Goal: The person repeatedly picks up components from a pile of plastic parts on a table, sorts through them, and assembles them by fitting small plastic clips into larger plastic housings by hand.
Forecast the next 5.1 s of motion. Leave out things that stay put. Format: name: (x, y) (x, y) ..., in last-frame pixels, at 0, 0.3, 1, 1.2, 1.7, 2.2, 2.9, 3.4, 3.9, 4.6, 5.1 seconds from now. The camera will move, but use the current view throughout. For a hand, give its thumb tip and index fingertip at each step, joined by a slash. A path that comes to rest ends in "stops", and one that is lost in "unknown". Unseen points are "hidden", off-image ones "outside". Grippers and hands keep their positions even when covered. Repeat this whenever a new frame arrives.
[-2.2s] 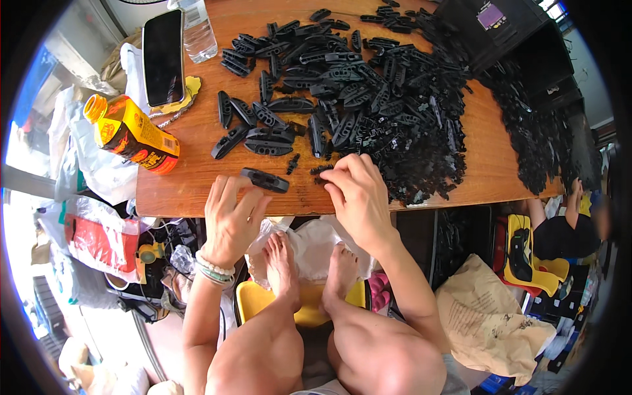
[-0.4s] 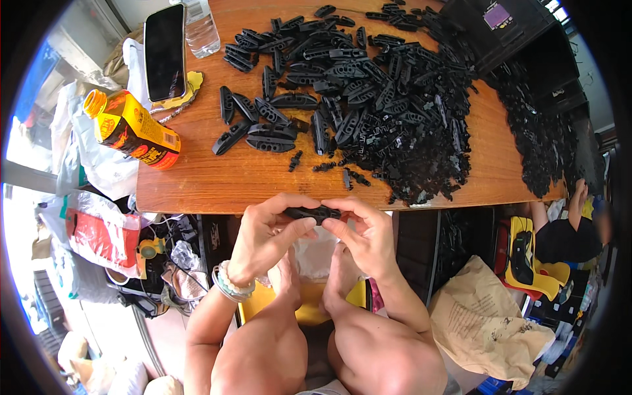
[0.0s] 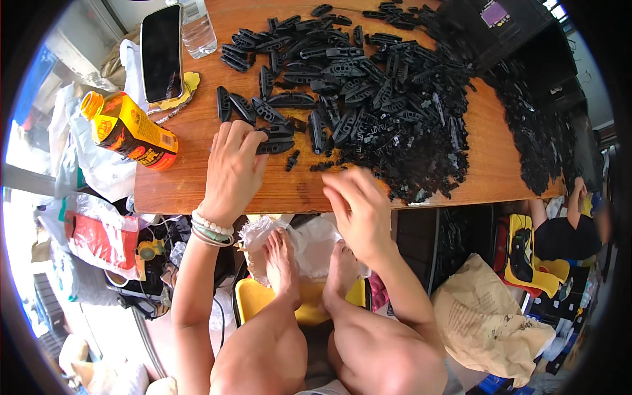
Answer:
black plastic housing: (274, 146) (273, 152) (306, 194) (305, 197) (305, 197) (325, 240) hidden hidden hidden hidden hidden
black plastic housing: (275, 131) (275, 131) (275, 131) (275, 131) (275, 131) (275, 131) (302, 193) (303, 194) (321, 237) hidden hidden
black plastic housing: (228, 138) (228, 138) (228, 138) (228, 138) (228, 138) (228, 138) (228, 138) (228, 138) (228, 138) (277, 180) (295, 197)
small black plastic clip: (322, 166) (328, 160) (322, 191) hidden hidden hidden hidden hidden hidden hidden hidden
small black plastic clip: (292, 160) (292, 160) (292, 160) (292, 160) (292, 160) (292, 160) (292, 160) (292, 160) (292, 160) (315, 181) (310, 194)
small black plastic clip: (345, 178) (345, 178) (345, 178) (345, 178) (345, 178) (345, 178) (318, 193) hidden hidden hidden hidden
left hand: (256, 156)/(260, 137) (266, 163)/(263, 147) (300, 208)/(299, 186) (302, 208)/(301, 188) (302, 204)/(299, 190) (271, 161)/(264, 136) (302, 205)/(297, 184) (302, 204)/(296, 187) (283, 206)/(275, 184) (279, 194)/(272, 173) (301, 211)/(297, 191)
right hand: (328, 190)/(329, 179) (326, 164)/(330, 154) (330, 195)/(335, 183) (328, 199)/(330, 188) (324, 205)/(327, 187) (334, 238)/(332, 225) (332, 194)/(329, 182) (319, 205)/(321, 179) (333, 241)/(332, 224) (324, 176)/(317, 165) (323, 197)/(321, 187)

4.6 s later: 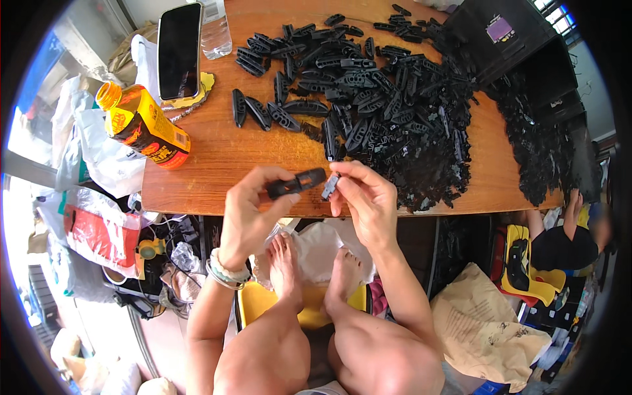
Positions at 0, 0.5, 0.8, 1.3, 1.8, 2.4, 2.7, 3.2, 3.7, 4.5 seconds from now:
black plastic housing: (296, 183) (317, 200) (319, 200) (336, 203) hidden hidden hidden hidden hidden hidden
black plastic housing: (283, 117) (283, 117) (283, 117) (283, 117) (283, 117) (309, 161) (313, 161) (313, 161) (313, 161) (318, 155)
black plastic housing: (305, 108) (305, 108) (305, 108) (305, 108) (305, 108) (305, 108) (310, 122) (346, 201) (334, 209) hidden
small black plastic clip: (330, 186) (325, 199) hidden hidden hidden hidden hidden hidden hidden hidden
left hand: (292, 198)/(285, 176) (314, 215)/(310, 195) (312, 208)/(307, 191) (322, 210)/(313, 191) (266, 100)/(262, 83) (306, 156)/(295, 132) (302, 128)/(293, 116) (337, 214)/(335, 195) (333, 218)/(332, 206) (298, 161)/(306, 145)
right hand: (338, 181)/(332, 170) (336, 202)/(335, 192) (327, 209)/(329, 191) (335, 211)/(338, 194) (354, 204)/(360, 193) (359, 184)/(364, 174) (366, 183)/(369, 175) (374, 200)/(373, 186) (343, 220)/(347, 199) (369, 180)/(372, 173)

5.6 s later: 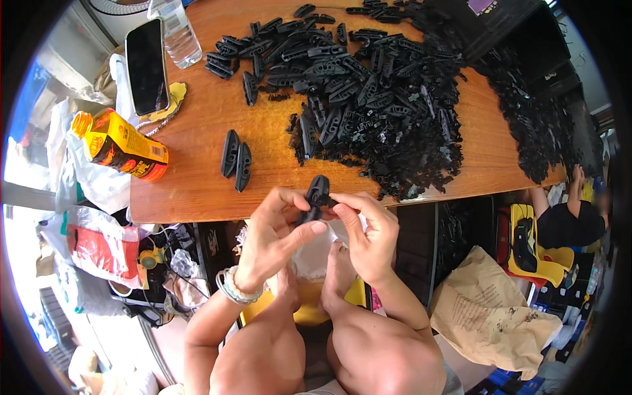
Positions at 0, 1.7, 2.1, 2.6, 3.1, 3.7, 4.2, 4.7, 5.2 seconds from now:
black plastic housing: (243, 167) (243, 167) (243, 167) (243, 167) (243, 167) (243, 167) (251, 174) (269, 185) (309, 200)
black plastic housing: (306, 136) (304, 135) (311, 154) (326, 191) (318, 209) (317, 224) hidden hidden hidden
left hand: (318, 223)/(303, 200) (302, 133)/(286, 137) (298, 153)/(296, 165) (307, 193)/(307, 174) (318, 223)/(318, 198) (313, 226)/(309, 202) (249, 185)/(241, 172) (255, 186)/(261, 178) (295, 216)/(288, 197)
right hand: (333, 210)/(333, 197) (345, 149)/(344, 139) (342, 167)/(353, 161) (340, 201)/(336, 195) (335, 207)/(342, 199) (327, 232)/(327, 215) (334, 164)/(334, 155) (324, 167)/(324, 156) (346, 192)/(340, 179)

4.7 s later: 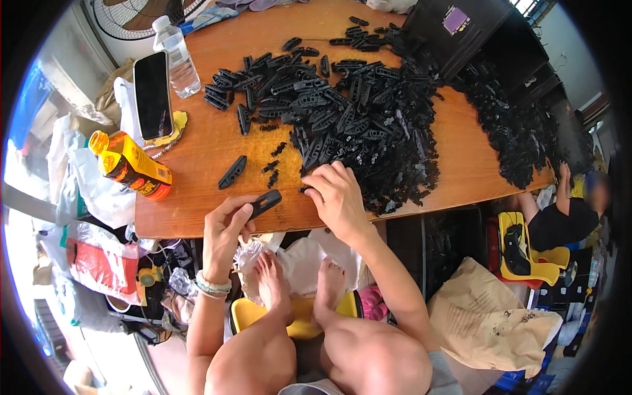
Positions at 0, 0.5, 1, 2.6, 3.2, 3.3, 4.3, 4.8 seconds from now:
black plastic housing: (232, 172) (232, 172) (232, 172) (233, 172) (301, 235) (301, 234) (310, 244) hidden
black plastic housing: (261, 205) (295, 216) (304, 238) (309, 251) hidden hidden hidden hidden
left hand: (248, 206)/(254, 200) (284, 232)/(278, 215) (301, 240)/(292, 218) (227, 185)/(218, 171) (297, 250)/(291, 231) (298, 250)/(291, 232) (302, 251)/(294, 240) (295, 254)/(302, 244)
right hand: (310, 189)/(309, 180) (327, 209)/(322, 198) (322, 229)/(318, 220) (336, 227)/(341, 217) (322, 238)/(320, 227) (320, 239)/(318, 228) (318, 254)/(316, 239) (373, 233)/(387, 214)

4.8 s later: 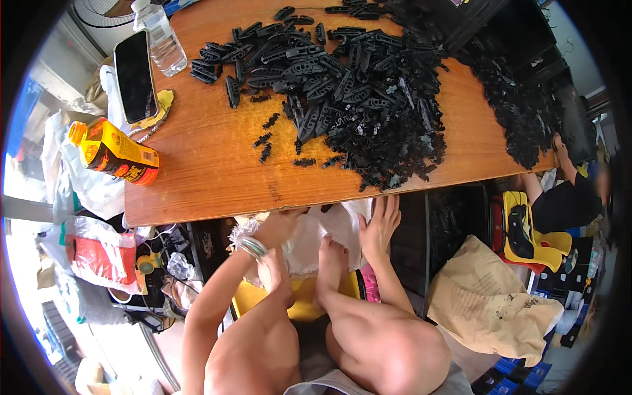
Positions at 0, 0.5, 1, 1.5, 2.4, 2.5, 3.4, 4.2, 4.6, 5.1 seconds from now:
black plastic housing: (308, 122) (308, 122) (296, 115) (283, 108) (287, 208) (292, 203) hidden hidden hidden hidden
small black plastic clip: (304, 162) (304, 162) (309, 166) (313, 170) (300, 207) (298, 207) hidden hidden hidden hidden
left hand: (291, 231)/(299, 220) (257, 237)/(256, 217) (309, 131)/(287, 118) (278, 115)/(269, 103) (291, 219)/(283, 198) (293, 217)/(284, 198) (223, 36)/(208, 27) (236, 91)/(228, 77) (239, 111)/(238, 105) (287, 211)/(270, 169)
right hand: (373, 207)/(387, 188) (346, 219)/(350, 218) (297, 176)/(291, 159) (323, 177)/(320, 166) (314, 211)/(310, 197) (317, 208)/(313, 196) (312, 258)/(304, 251) (274, 168)/(276, 149) (293, 170)/(293, 162) (319, 198)/(317, 188)

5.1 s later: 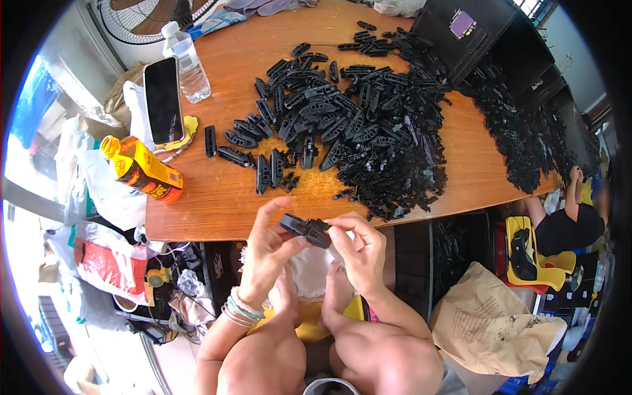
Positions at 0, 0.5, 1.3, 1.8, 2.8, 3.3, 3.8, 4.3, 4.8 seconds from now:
black plastic housing: (304, 230) (317, 237) (310, 242) (314, 252) hidden hidden hidden hidden hidden
black plastic housing: (262, 174) (262, 174) (262, 174) (262, 174) (295, 207) (311, 244) (309, 243) hidden hidden
black plastic housing: (275, 168) (275, 168) (275, 168) (275, 168) (275, 168) (275, 168) (275, 168) (263, 158) (294, 202)
small black plastic clip: hidden hidden (342, 197) (342, 197) (338, 195) (319, 244) hidden hidden hidden
left hand: (303, 239)/(288, 201) (311, 246)/(316, 229) (309, 247)/(309, 235) (310, 253)/(303, 238) (277, 213)/(282, 210) (316, 252)/(298, 233) (307, 246)/(297, 240) (267, 163)/(256, 149) (284, 214)/(283, 195)
right hand: (332, 229)/(330, 221) (328, 249)/(321, 243) (329, 250)/(329, 234) (328, 257)/(326, 245) (351, 203)/(348, 192) (324, 239)/(325, 233) (317, 247)/(317, 235) (332, 197)/(328, 187) (341, 203)/(335, 194)

